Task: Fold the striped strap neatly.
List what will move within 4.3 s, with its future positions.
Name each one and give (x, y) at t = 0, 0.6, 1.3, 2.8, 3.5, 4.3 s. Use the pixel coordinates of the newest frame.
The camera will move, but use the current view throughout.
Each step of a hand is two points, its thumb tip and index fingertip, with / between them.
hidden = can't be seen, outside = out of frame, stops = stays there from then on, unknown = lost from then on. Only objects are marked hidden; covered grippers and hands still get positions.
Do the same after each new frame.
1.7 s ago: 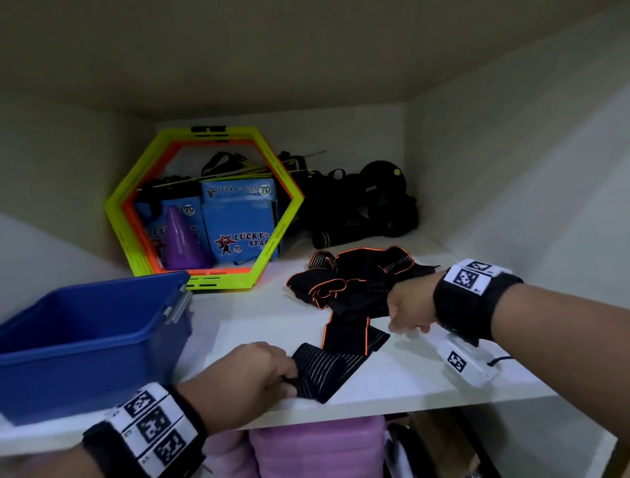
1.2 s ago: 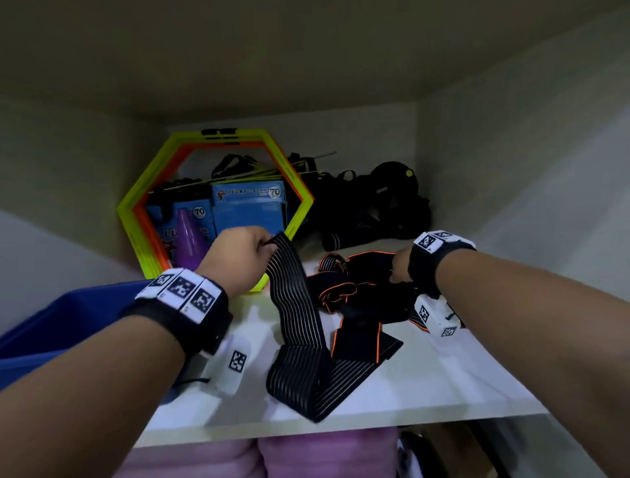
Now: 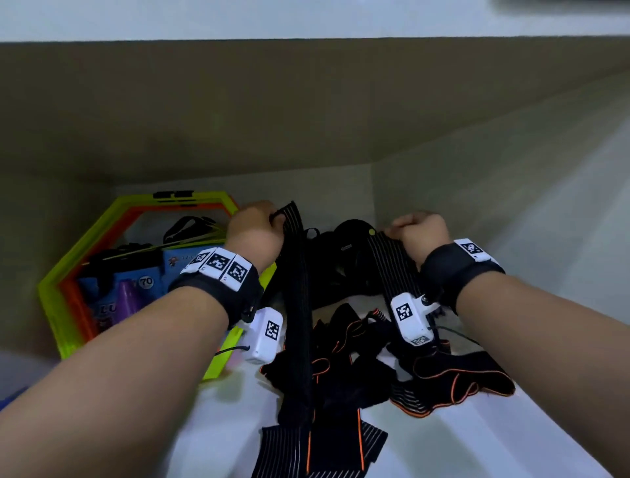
black strap with white stripes: (295, 345) (335, 361) (406, 353) (429, 369) (212, 396) (196, 388)
black strap with orange trim: (335, 429) (335, 429) (335, 429) hidden hidden (363, 370)
left hand: (281, 212)/(274, 221) (344, 213)/(365, 213) (400, 231)/(426, 238) (391, 230)/(398, 213) (168, 244)/(170, 205) (167, 247)/(168, 210)
right hand: (384, 229)/(391, 228) (424, 240)/(415, 221) (494, 253)/(488, 240) (414, 281)/(422, 256) (257, 371)/(252, 384) (324, 431)/(342, 418)

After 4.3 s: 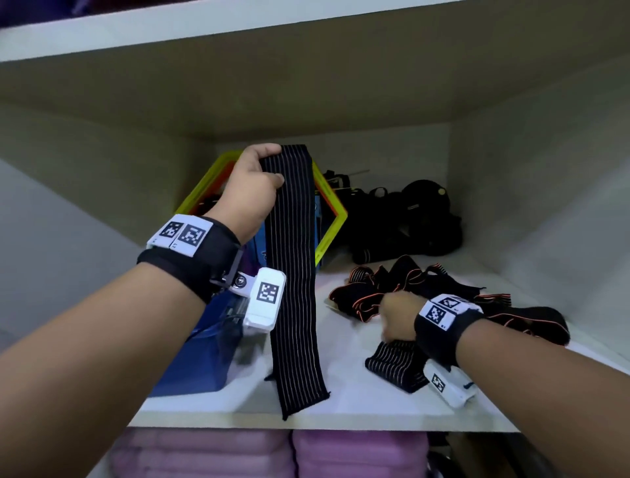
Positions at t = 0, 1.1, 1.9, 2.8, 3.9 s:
black strap with white stripes: (293, 281) (330, 349) (324, 375) (332, 376) (333, 382)
black strap with orange trim: (418, 296) (440, 337) stops
left hand: (278, 180)/(280, 152) (311, 261)/(313, 252) (317, 310)/(311, 311) (310, 288)/(308, 289) (326, 323)/(318, 311)
right hand: (380, 337)/(397, 329) (325, 375)/(332, 357) (332, 394)/(333, 371) (342, 411)/(334, 381) (346, 418)/(345, 407)

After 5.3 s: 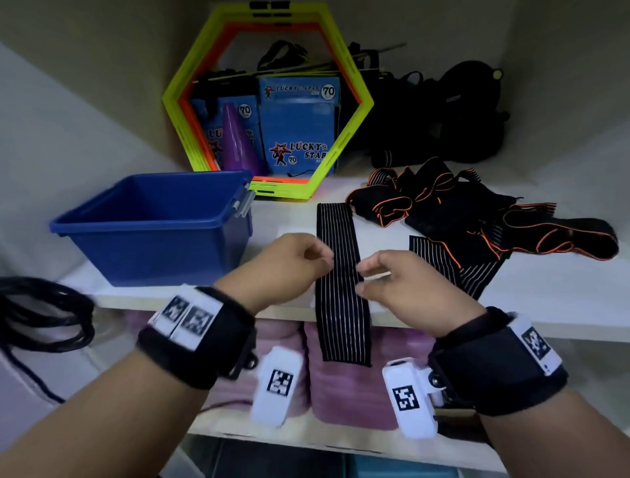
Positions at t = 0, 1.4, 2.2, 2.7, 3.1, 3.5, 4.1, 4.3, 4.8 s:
black strap with white stripes: (341, 281) (343, 258) (335, 261) (332, 262) (333, 253) (332, 256) (334, 254) (332, 252) (336, 260)
left hand: (331, 258)/(333, 259) (336, 220)/(330, 219) (315, 286)/(297, 313) (328, 301)/(323, 303) (314, 298)/(316, 286) (315, 277)/(308, 271) (332, 317)/(325, 273) (321, 298)/(317, 265) (317, 272)/(310, 280)
right hand: (354, 284)/(355, 269) (359, 326)/(346, 282) (351, 289)/(363, 275) (348, 296)/(347, 295) (353, 298)/(353, 286) (353, 282)/(358, 267) (336, 301)/(346, 278) (349, 291)/(349, 270) (362, 275)/(363, 275)

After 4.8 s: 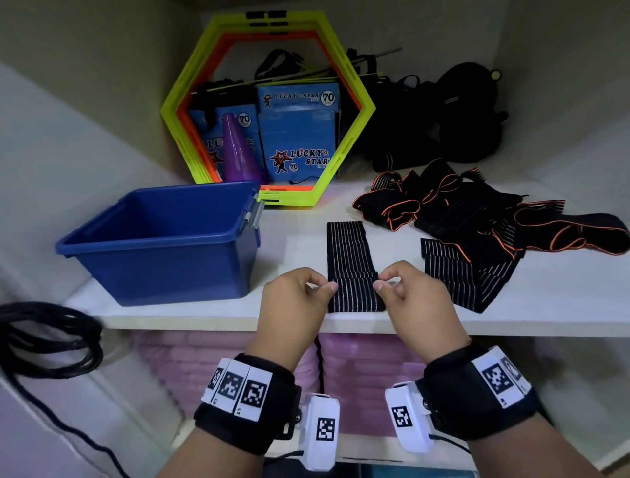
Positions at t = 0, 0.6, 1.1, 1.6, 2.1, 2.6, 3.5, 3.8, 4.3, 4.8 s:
black strap with white stripes: (352, 268) (352, 268) (352, 275) (351, 276) (356, 281) (354, 287) (363, 292) (351, 289) (347, 295) (346, 289)
left hand: (334, 281)/(327, 289) (322, 307)/(339, 281) (321, 279)/(325, 285) (315, 307)/(340, 281) (333, 276)/(319, 262) (344, 279)/(336, 287) (350, 296)/(334, 303) (353, 310)/(328, 254) (347, 305)/(347, 266) (333, 285)/(325, 275)
right hand: (380, 282)/(381, 282) (366, 310)/(371, 282) (363, 275)/(402, 308) (361, 280)/(368, 288) (370, 278)/(400, 310) (370, 277)/(387, 294) (363, 282)/(377, 258) (366, 296)/(366, 251) (371, 293)/(367, 260) (363, 280)/(375, 284)

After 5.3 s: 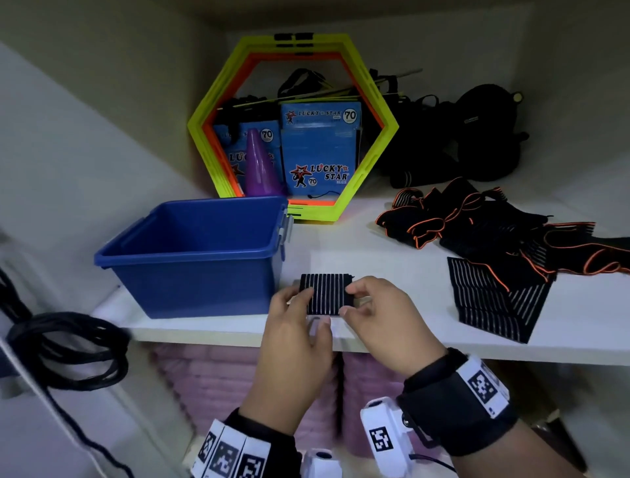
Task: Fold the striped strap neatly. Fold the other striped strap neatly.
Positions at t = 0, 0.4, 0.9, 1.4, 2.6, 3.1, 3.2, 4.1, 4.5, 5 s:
black strap with white stripes: (326, 294) (326, 292) (344, 291) stops
black strap with white stripes: (500, 304) (500, 304) (500, 304) (488, 305) (482, 309) (487, 201) (483, 186) (461, 217) (475, 215) (476, 204)
left hand: (322, 319)/(313, 290) (320, 318)/(320, 303) (505, 293)/(496, 295) (480, 285)/(464, 258) (428, 248)/(434, 247) (428, 84)/(442, 87) (428, 60)/(441, 65) (464, 67)/(460, 113) (459, 106)/(453, 112) (464, 94)/(472, 82)
right hand: (343, 304)/(344, 287) (353, 299)/(358, 285) (534, 293)/(543, 296) (596, 264)/(602, 271) (511, 219)/(514, 213) (518, 70)/(518, 89) (519, 58)/(513, 73) (482, 125)/(494, 101) (495, 159)/(486, 128) (484, 132)/(491, 127)

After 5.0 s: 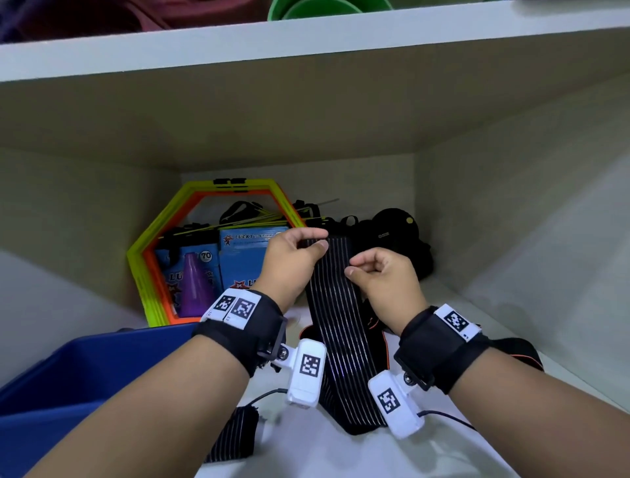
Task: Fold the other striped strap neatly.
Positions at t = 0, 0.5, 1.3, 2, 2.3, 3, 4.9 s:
black strap with white stripes: (341, 333) (342, 332) (342, 336) (336, 334) (335, 338) (323, 317) (321, 327)
black strap with orange trim: hidden hidden hidden hidden hidden (374, 363) (417, 370)
left hand: (325, 242)/(329, 235) (320, 235)/(321, 229) (322, 249)/(318, 236) (293, 241)/(299, 237) (310, 254)/(306, 241) (299, 245)/(300, 220) (296, 251)/(296, 225)
right hand: (347, 268)/(351, 265) (349, 258)/(353, 255) (357, 259)/(343, 229) (337, 255)/(336, 229) (332, 272)/(339, 235) (359, 310)/(359, 308) (364, 331)/(358, 323)

